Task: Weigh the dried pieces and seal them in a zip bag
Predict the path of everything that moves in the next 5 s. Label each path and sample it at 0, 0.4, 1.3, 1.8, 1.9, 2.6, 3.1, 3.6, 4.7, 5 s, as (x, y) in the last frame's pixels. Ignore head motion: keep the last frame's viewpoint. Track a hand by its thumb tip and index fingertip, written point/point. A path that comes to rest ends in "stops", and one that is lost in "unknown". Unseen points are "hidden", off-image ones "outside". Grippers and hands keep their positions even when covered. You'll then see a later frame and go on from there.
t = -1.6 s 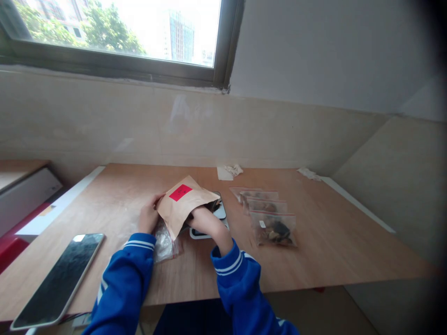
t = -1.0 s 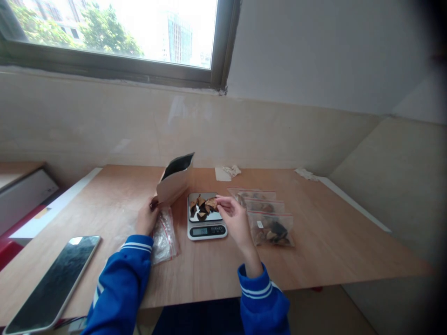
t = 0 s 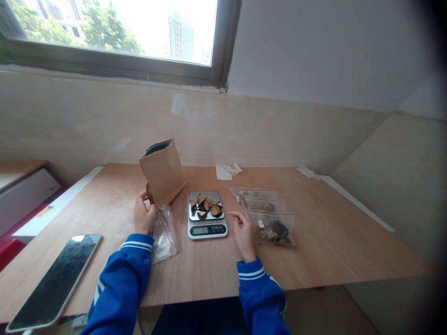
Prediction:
clear zip bag with red seal: hidden hidden (157, 234) (172, 227) (168, 225) (168, 218) (170, 221) (170, 227) stops
round brown dried pieces: (216, 210) (216, 210) (216, 210) (216, 210) (216, 210) (217, 209) (209, 199) (181, 214) (177, 220) (176, 221)
handful of dark and tan dried slices: (200, 207) (200, 207) (200, 207) (200, 207) (200, 207) (200, 207) (200, 207) (200, 207) (205, 202) (208, 192)
left hand: (153, 203)/(149, 193) (139, 208)/(143, 201) (158, 231)/(158, 225) (156, 231)/(160, 223) (160, 228)/(161, 222) (155, 220)/(153, 215) (159, 222)/(157, 217) (159, 224)/(157, 213) unknown
right hand: (236, 218)/(228, 214) (237, 224)/(228, 221) (225, 226)/(216, 225) (205, 230)/(203, 223) (214, 217)/(209, 210) (213, 209)/(211, 204) (205, 200)/(203, 195) (172, 220)/(169, 210) (202, 201)/(200, 192) (204, 189)/(203, 182)

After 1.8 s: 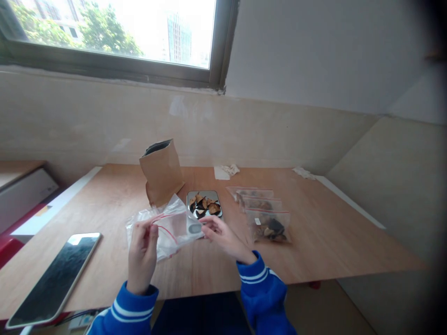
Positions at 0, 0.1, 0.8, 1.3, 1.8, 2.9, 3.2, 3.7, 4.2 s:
round brown dried pieces: (214, 208) (214, 208) (215, 208) (207, 197) (180, 211) (176, 218) (175, 220) hidden hidden
handful of dark and tan dried slices: (199, 204) (199, 204) (199, 204) (199, 204) (199, 204) (203, 200) (206, 190) (164, 209) (162, 211)
left hand: (156, 228)/(159, 220) (160, 225)/(161, 220) (154, 218)/(153, 213) (159, 220)/(157, 215) (158, 222)/(157, 212) unknown
right hand: (203, 227)/(201, 221) (212, 215)/(207, 208) (212, 208)/(210, 203) (204, 198)/(201, 194) (172, 217)/(169, 208) (200, 200)/(198, 191) (203, 188)/(202, 181) (164, 207)/(162, 206) (171, 215)/(172, 211)

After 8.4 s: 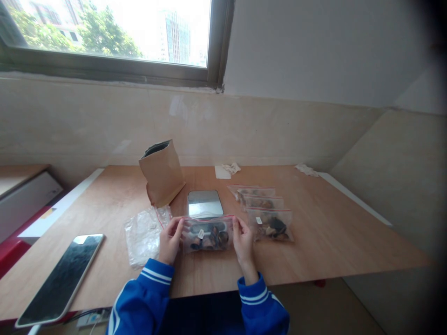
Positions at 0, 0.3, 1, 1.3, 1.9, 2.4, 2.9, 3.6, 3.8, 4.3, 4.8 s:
left hand: (184, 222)/(187, 221) (187, 223)/(187, 224) (185, 221)/(184, 220) (185, 222)/(184, 221) (189, 225)/(190, 223) (191, 225)/(191, 226) (190, 226)/(192, 224) (188, 225)/(189, 225) (192, 226)/(191, 225) (193, 227)/(192, 227) (195, 228)/(196, 229)
right hand: (235, 219)/(228, 219) (236, 220)/(231, 220) (227, 222)/(225, 221) (228, 223)/(227, 222) (223, 225)/(221, 222) (225, 225)/(224, 225) (226, 224)/(225, 223) (222, 226)/(219, 222) (219, 227)/(216, 225) (221, 227)/(222, 231) (219, 229)/(217, 225)

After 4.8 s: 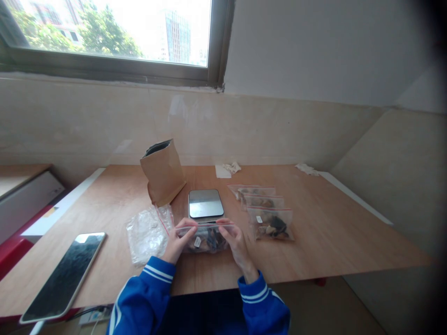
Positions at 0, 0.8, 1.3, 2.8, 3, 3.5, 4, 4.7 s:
clear zip bag with red seal: (206, 238) (205, 240) (205, 242) (203, 241) (202, 241) (199, 240) (213, 236) (239, 199)
handful of dark and tan dried slices: (207, 241) (207, 243) (206, 245) (203, 246) (202, 247) (199, 246) (216, 240) (236, 203)
right hand: (220, 228)/(218, 224) (217, 229)/(217, 232) (213, 232)/(210, 228) (208, 231)/(206, 232) (206, 230)/(204, 231) (201, 232)/(202, 229) (237, 213)/(227, 221) (253, 178)/(257, 174)

